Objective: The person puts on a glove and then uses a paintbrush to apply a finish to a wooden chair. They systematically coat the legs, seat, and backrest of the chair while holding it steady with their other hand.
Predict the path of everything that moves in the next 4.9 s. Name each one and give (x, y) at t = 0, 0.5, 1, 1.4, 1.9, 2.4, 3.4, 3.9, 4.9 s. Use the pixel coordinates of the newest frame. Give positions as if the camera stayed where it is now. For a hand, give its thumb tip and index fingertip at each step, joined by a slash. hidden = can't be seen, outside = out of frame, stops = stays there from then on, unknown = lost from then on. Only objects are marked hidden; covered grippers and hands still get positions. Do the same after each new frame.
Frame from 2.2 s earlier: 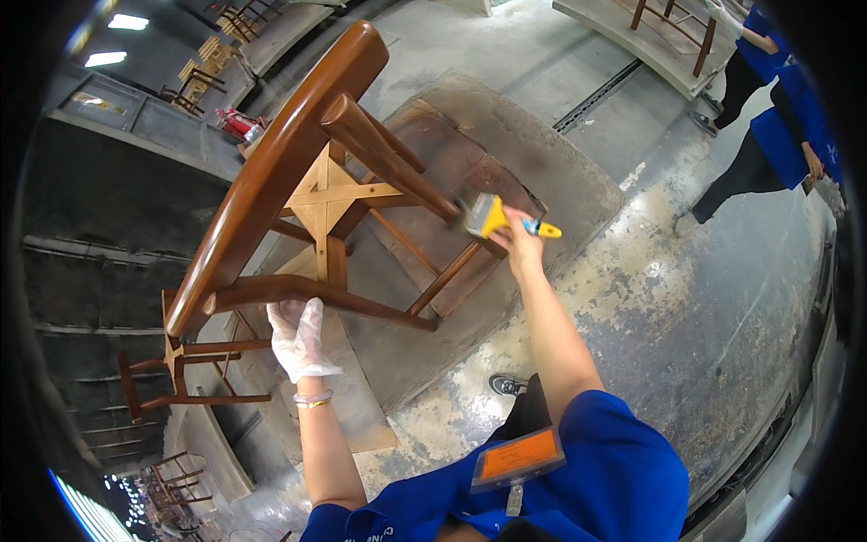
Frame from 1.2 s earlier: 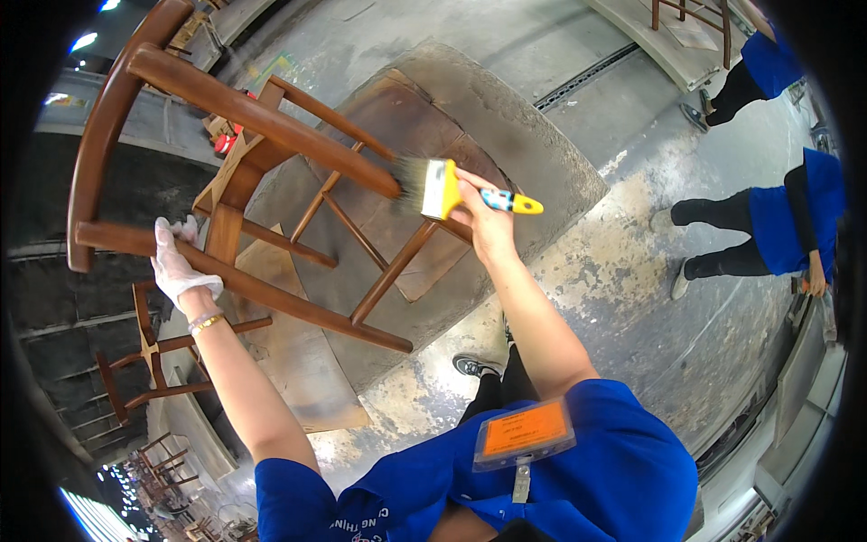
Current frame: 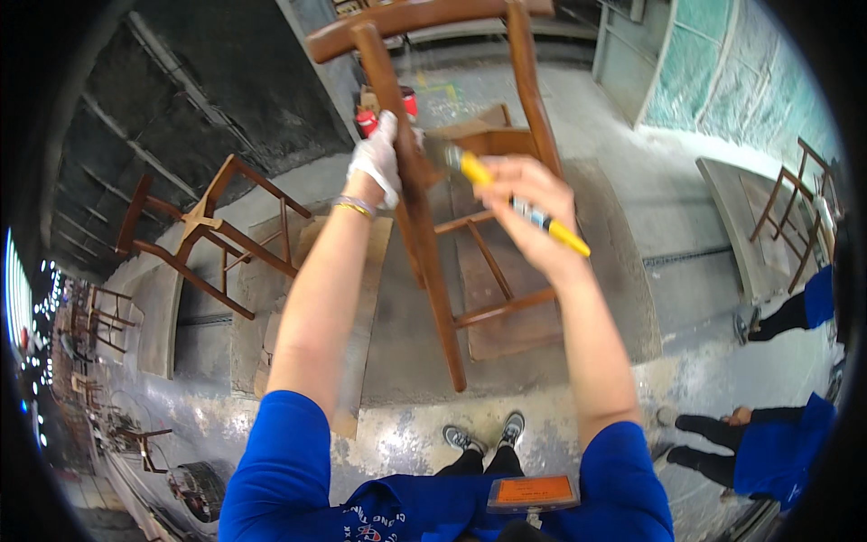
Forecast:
yellow-handled paintbrush: (477, 171) (526, 10) (396, 84) (459, 363) (470, 406) (465, 366) (564, 202) (584, 200) (670, 378)
brown wooden chair frame: (454, 146) (469, 149) (465, 164) (474, 149) (462, 139) (475, 135) (516, 157) (523, 151) (543, 197)
left hand: (386, 110)/(415, 125) (413, 132)/(429, 140) (372, 121)/(430, 123) (437, 108)/(429, 110) (429, 76)/(431, 85) (431, 71)/(431, 80) (463, 123)/(453, 124) (457, 120)/(451, 127) (453, 116)/(457, 135)
right hand: (490, 207)/(486, 197) (489, 6)/outside (419, 102)/(399, 101) (473, 365)/(463, 364) (477, 416)/(469, 414) (478, 381)/(476, 377) (553, 230)/(551, 221) (575, 217)/(572, 217) (674, 381)/(677, 381)

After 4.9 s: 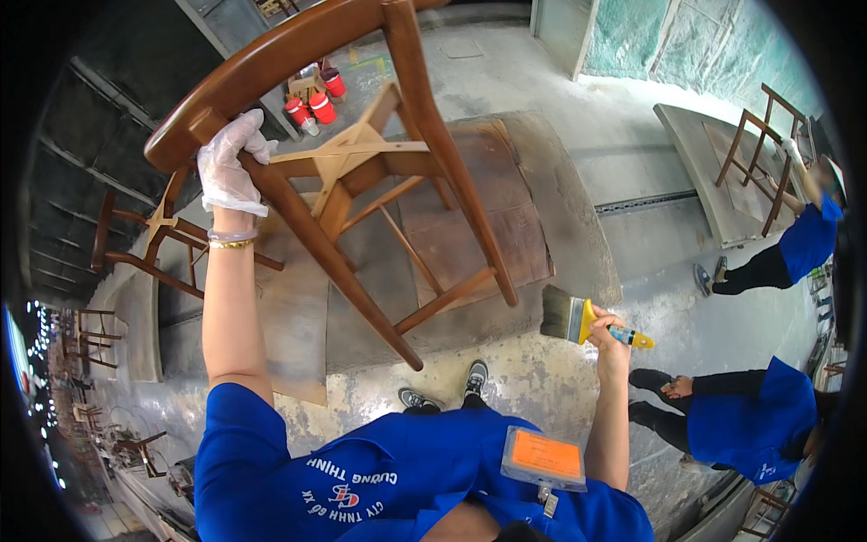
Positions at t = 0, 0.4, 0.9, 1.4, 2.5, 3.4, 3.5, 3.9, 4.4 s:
yellow-handled paintbrush: (587, 322) (597, 340) (555, 293) (465, 193) (485, 205) (465, 160) (438, 120) (403, 138) (319, 222)
brown wooden chair frame: (349, 152) (335, 169) (399, 152) (395, 154) (352, 116) (356, 113) (354, 117) stops
left hand: (251, 116)/(261, 126) (396, 77)/(395, 84) (498, 111)/(474, 91) (363, 261)/(347, 251) (291, 165)/(278, 155) (301, 152)/(289, 145) (303, 157)/(290, 152) (292, 172)/(294, 171) (249, 145)/(301, 147)
right hand: (592, 325)/(595, 325) (602, 340)/(603, 338) (553, 301)/(553, 302) (462, 210)/(461, 214) (499, 223)/(496, 223) (471, 190)/(468, 193) (441, 152)/(435, 151) (394, 161)/(394, 166) (345, 244)/(346, 244)

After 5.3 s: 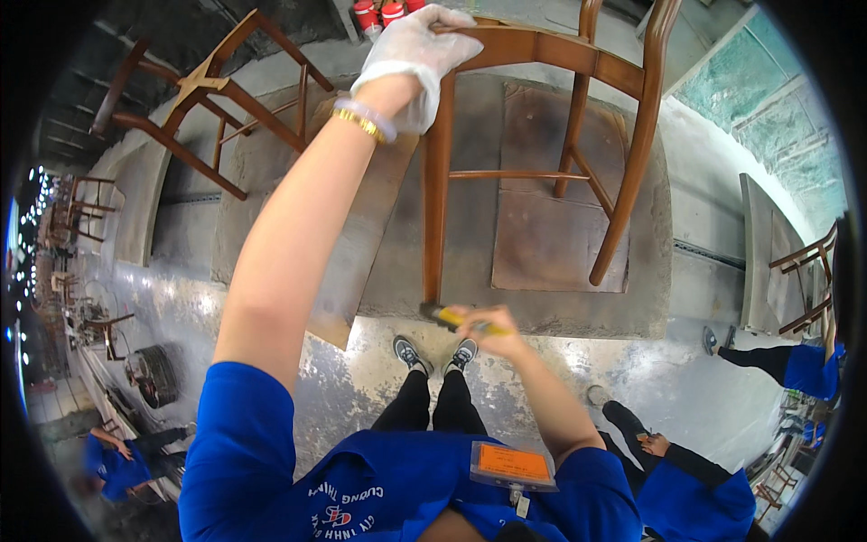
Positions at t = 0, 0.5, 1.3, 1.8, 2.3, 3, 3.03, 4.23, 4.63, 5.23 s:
yellow-handled paintbrush: (454, 318) (548, 195) (579, 236) (590, 405) (606, 393) (689, 325) (691, 321) (650, 309) (613, 260) (566, 271)
brown wooden chair frame: (535, 38) (565, 54) (614, 102) (616, 149) (578, 99) (654, 160) (654, 160) (652, 87) (628, 69) (639, 77)
left hand: (479, 45)/(470, 30) (487, 86)/(475, 72) (501, 201)/(512, 194) (558, 207)/(558, 209) (619, 150)/(606, 150) (593, 283)/(587, 237) (574, 281)/(564, 238) (530, 46)/(515, 23) (547, 40)/(528, 15) (583, 58)/(568, 49)
right hand: (469, 329)/(470, 330) (543, 198)/(543, 198) (576, 249)/(576, 247) (584, 404)/(586, 407) (602, 392)/(604, 393) (688, 334)/(689, 339) (692, 330)/(694, 335) (655, 307)/(658, 312) (604, 280)/(604, 283) (569, 282)/(572, 289)

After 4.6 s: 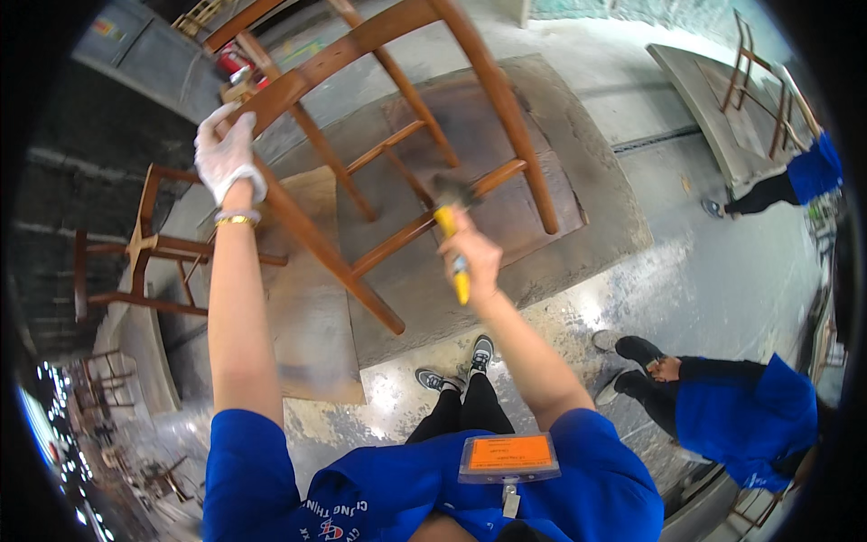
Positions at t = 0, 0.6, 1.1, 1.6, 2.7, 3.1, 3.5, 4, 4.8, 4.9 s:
yellow-handled paintbrush: (448, 221) (372, 266) (401, 330) (452, 79) outside outside (412, 29) (290, 58) outside outside
brown wooden chair frame: (314, 70) (327, 67) (335, 65) (348, 61) (371, 88) (366, 86) (363, 85) (359, 90) (393, 100) (404, 106)
left hand: (248, 114)/(230, 108) (258, 112)/(263, 105) (279, 109)/(276, 93) (295, 121)/(286, 106) (353, 234)/(323, 223) (352, 226)/(322, 214) (352, 221)/(321, 208) (358, 219)/(323, 208) (396, 268)/(342, 219) (400, 271)/(374, 229)
right hand: (454, 245)/(450, 248) (385, 273)/(383, 279) (403, 345)/(401, 342) (452, 109)/(451, 114) outside outside (443, 32)/(431, 31) (322, 57)/(314, 65) outside outside

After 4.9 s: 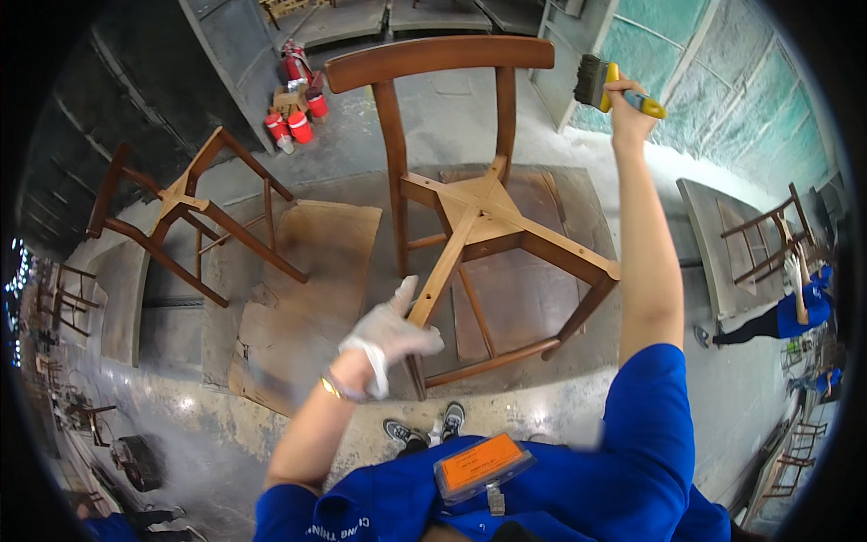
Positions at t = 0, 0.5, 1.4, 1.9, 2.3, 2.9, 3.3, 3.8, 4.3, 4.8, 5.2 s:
yellow-handled paintbrush: (611, 88) (706, 337) (595, 404) (628, 373) (574, 373) (587, 368) (633, 220) (478, 255) (500, 256) (477, 350) (487, 309)
brown wooden chair frame: (478, 207) (495, 247) (478, 228) (498, 242) (485, 203) (458, 158) (474, 179) (501, 188) (509, 182) (512, 206) (539, 213)
left hand: (437, 332)/(419, 291) (480, 316)/(475, 317) (390, 270)/(361, 250) (404, 212)/(407, 249) (377, 127)/(376, 155) (362, 77)/(356, 98) (385, 89)/(377, 110) (421, 108)/(412, 121) (421, 92)/(413, 108) (447, 113)/(439, 132) (455, 127)/(453, 148)
right hand: (606, 85)/(607, 86) (711, 341)/(712, 348) (598, 404)/(604, 409) (628, 378)/(630, 388) (577, 364)/(581, 364) (587, 357)/(589, 358) (616, 229)/(615, 232) (482, 268)/(490, 278) (501, 275)/(509, 282) (481, 353)/(490, 355) (495, 315)/(496, 315)

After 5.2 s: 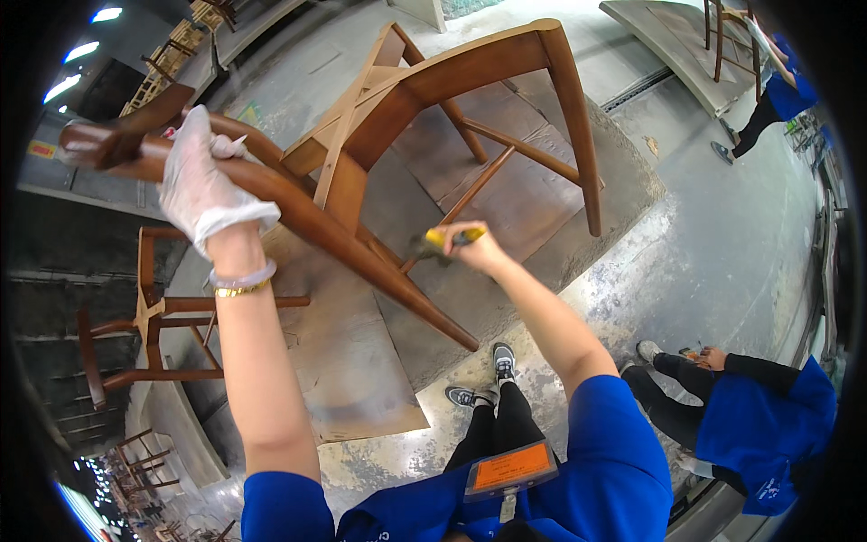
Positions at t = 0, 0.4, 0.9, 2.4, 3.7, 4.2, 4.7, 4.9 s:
yellow-handled paintbrush: (439, 240) (546, 155) (447, 153) (648, 393) (570, 437) (562, 399) (407, 393) (217, 447)
brown wooden chair frame: (359, 108) (381, 89) (383, 93) (476, 60) (483, 63) stops
brown wooden chair frame: (146, 314) (146, 314) (146, 314) (146, 314) (150, 302) (169, 346) (195, 349) (197, 351)
left hand: (198, 115)/(214, 131) (202, 115)/(219, 113) (204, 113)/(221, 109) (376, 35)/(363, 40) (123, 338)/(129, 342) (166, 344)/(166, 331) (224, 358)/(213, 340) (239, 398)/(226, 380)
right hand: (453, 241)/(452, 240) (538, 176)/(538, 172) (457, 176)/(455, 176) (631, 390)/(629, 394) (547, 444)/(551, 439) (547, 399)/(554, 393) (411, 401)/(417, 398) (239, 460)/(247, 472)

